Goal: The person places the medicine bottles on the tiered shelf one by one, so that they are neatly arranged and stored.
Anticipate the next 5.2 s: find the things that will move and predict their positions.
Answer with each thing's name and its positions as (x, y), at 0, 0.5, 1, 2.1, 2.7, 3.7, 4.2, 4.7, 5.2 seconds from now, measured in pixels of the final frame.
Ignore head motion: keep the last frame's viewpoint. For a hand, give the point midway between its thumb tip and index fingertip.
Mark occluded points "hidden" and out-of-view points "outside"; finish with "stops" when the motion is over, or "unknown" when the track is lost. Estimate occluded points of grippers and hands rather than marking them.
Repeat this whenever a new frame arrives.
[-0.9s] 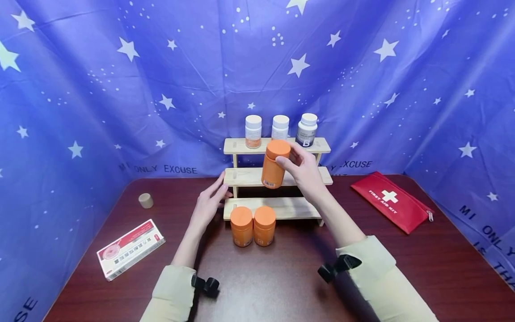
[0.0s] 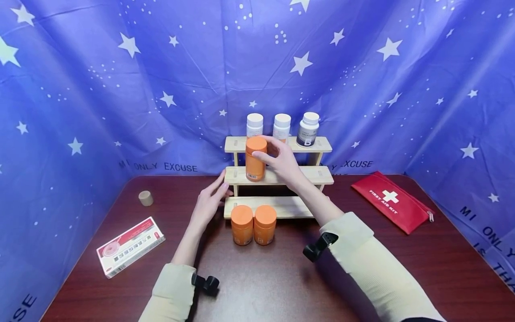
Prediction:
right hand: (257, 145) (255, 146) (255, 147) (258, 150) (277, 164) (282, 191) (269, 210) (266, 219) (265, 220)

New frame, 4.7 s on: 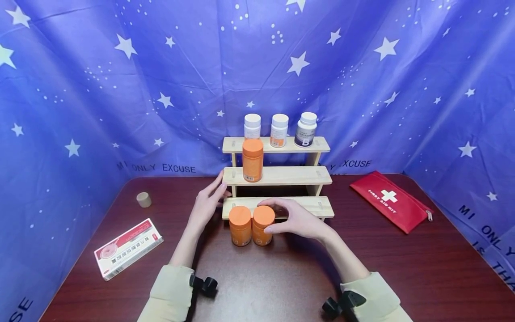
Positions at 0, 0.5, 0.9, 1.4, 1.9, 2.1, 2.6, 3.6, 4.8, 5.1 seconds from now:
orange medicine bottle: (263, 225) (263, 225) (263, 225) (270, 219) (280, 206) (285, 200) (297, 182) (284, 159) (280, 159) (280, 160)
right hand: (264, 219) (263, 220) (265, 218) (272, 209) (284, 196) (291, 189) (303, 169) (288, 144) (282, 148) (283, 151)

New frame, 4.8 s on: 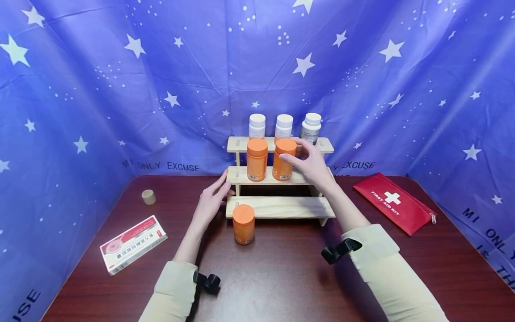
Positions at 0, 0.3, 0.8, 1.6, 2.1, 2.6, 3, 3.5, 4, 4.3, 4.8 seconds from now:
right hand: (287, 148) (288, 151) (287, 152) (300, 158) (293, 175) (267, 193) (250, 209) (245, 216) (244, 218) (245, 217) (249, 210)

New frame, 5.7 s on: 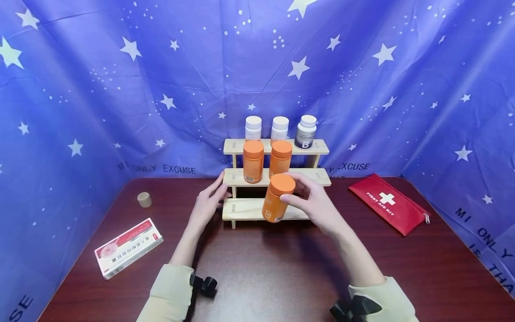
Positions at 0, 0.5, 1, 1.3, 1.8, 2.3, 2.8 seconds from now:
orange medicine bottle: (278, 198) (301, 190) (319, 173) (316, 163) (307, 161) stops
right hand: (282, 186) (307, 176) (323, 161) (323, 151) (312, 149) stops

